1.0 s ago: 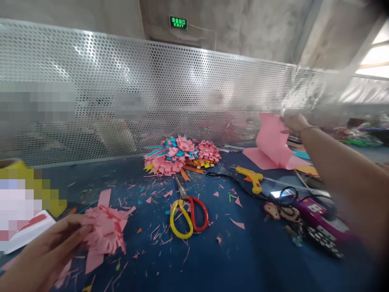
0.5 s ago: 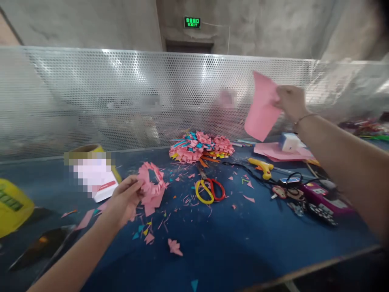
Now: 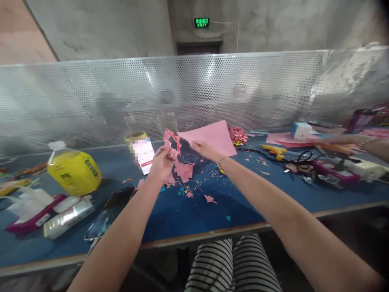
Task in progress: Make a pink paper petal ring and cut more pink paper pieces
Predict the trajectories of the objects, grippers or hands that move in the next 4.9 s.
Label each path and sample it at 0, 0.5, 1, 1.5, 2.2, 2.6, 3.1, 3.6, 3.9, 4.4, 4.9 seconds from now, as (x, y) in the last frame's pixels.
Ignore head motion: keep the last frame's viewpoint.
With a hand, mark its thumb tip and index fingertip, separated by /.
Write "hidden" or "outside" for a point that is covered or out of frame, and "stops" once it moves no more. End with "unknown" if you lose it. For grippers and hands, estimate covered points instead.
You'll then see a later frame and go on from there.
pink paper sheet: (242, 117) (204, 143) stops
pink paper petal ring: (172, 144) (190, 163) (206, 192) (199, 177) (198, 177) (205, 180) (212, 177) (206, 172) (205, 167) (208, 162) (215, 155)
left hand: (171, 148)/(166, 150) (186, 164)/(183, 163) (200, 174)/(199, 176) (198, 164)/(197, 163) (197, 165)/(197, 167) (186, 157)/(185, 159) (180, 160)/(179, 158) (197, 175)/(203, 165) (198, 172)/(202, 166) (196, 167)/(195, 171) (184, 165)/(187, 163)

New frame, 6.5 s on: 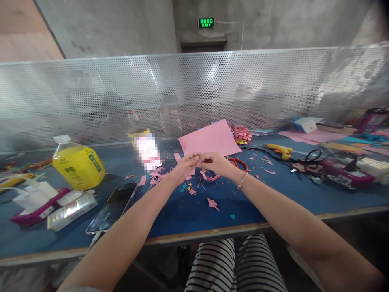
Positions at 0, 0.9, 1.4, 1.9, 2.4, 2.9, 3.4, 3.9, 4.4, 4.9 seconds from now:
pink paper sheet: (210, 140) (210, 140) (211, 142) (211, 148) (210, 147) (208, 158) stops
pink paper petal ring: (207, 170) (209, 173) (194, 153) (194, 156) (192, 154) (192, 146) (202, 156) (211, 141) (213, 141) (210, 143)
scissors with yellow and red handles: (232, 164) (232, 164) (234, 162) (232, 156) (229, 150) (225, 142) (219, 145) (233, 142) stops
left hand: (198, 157)/(203, 155) (203, 171)/(201, 170) (193, 155)/(186, 157) (189, 154)/(184, 158) (188, 153)/(182, 155) (186, 150)/(184, 153) (190, 150)/(193, 155) (196, 161)/(195, 155) (200, 162)/(196, 156) (200, 163)/(196, 155)
right hand: (198, 164)/(199, 166) (232, 159)/(233, 161) (231, 162)/(236, 165) unknown

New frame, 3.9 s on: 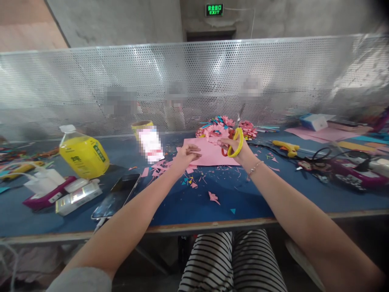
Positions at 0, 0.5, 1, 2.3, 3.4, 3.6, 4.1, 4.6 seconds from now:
pink paper petal ring: (214, 135) (216, 135) (213, 137) (205, 145) (205, 149) stops
scissors with yellow and red handles: (236, 135) (238, 136) (235, 137) (232, 139) (227, 141) (229, 141) (227, 140) (230, 140)
right hand: (220, 140)/(229, 132) (221, 139)/(229, 128) (218, 142)/(226, 130) (216, 144)/(221, 133) (211, 147)/(218, 136) (212, 146)/(220, 136) (211, 147)/(218, 136) (211, 146)/(218, 133)

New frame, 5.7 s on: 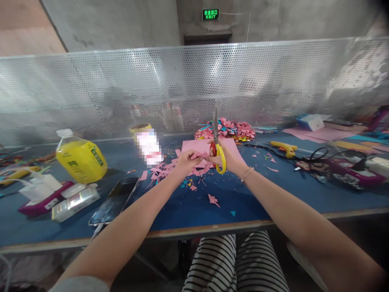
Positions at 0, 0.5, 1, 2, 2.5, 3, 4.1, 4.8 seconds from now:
pink paper petal ring: (201, 164) (200, 166) (202, 165) (189, 152) stops
scissors with yellow and red handles: (218, 148) (214, 149) (216, 150) (216, 155) (216, 157) stops
left hand: (205, 159)/(203, 157) (205, 156)/(203, 157) (205, 160)/(201, 157) (189, 145)/(184, 148) stops
right hand: (206, 160)/(207, 144) (205, 162)/(206, 148) (205, 159)/(207, 146) (206, 157)/(207, 154) (205, 160)/(206, 158) (205, 160)/(205, 159) stops

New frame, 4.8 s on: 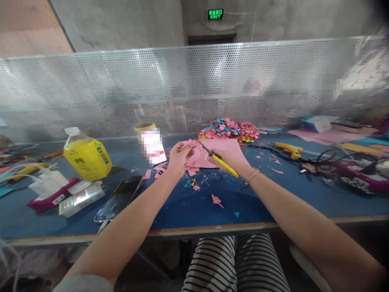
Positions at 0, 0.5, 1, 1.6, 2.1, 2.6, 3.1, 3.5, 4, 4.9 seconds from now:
pink paper petal ring: (192, 152) (192, 151) (192, 152) (198, 162) (203, 162) (203, 159) (203, 151) (199, 153) (193, 151) (191, 151)
scissors with yellow and red handles: (218, 158) (218, 159) (220, 154) (220, 154) (218, 154) (219, 153) (221, 148) (216, 154) (220, 156) (217, 158)
left hand: (193, 144)/(189, 147) (193, 146)/(188, 148) (195, 146)/(188, 150) (201, 155)/(194, 151) (206, 160)/(202, 154) (203, 155)/(198, 147) (207, 156)/(208, 154) (209, 154)/(206, 156) (200, 148)/(197, 149) (198, 146)/(197, 148)
right hand: (206, 158)/(210, 160) (207, 159)/(213, 162) (210, 153)/(216, 157) (211, 153)/(214, 153) (209, 157)/(210, 151) (210, 157)/(211, 151) (210, 151)/(214, 146) (207, 157)/(207, 149) (209, 159)/(210, 148) (208, 162)/(209, 159)

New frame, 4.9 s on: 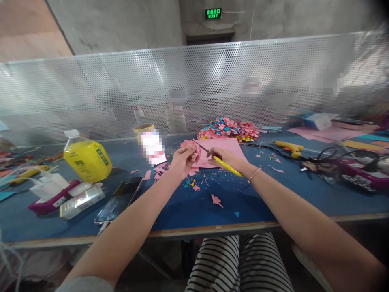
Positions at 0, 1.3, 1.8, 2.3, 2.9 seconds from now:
pink paper petal ring: (190, 151) (189, 151) (190, 151) (194, 155) (202, 158)
scissors with yellow and red handles: (217, 158) (218, 160) (218, 159) (222, 152) (219, 153)
left hand: (197, 146)/(197, 148) (198, 148)/(196, 152) (199, 149)/(197, 152) (202, 156)/(203, 157) (206, 162)/(209, 165)
right hand: (208, 162)/(209, 159) (209, 162)/(215, 164) (215, 160)/(216, 165) (211, 153)/(213, 151) (209, 158)/(210, 152)

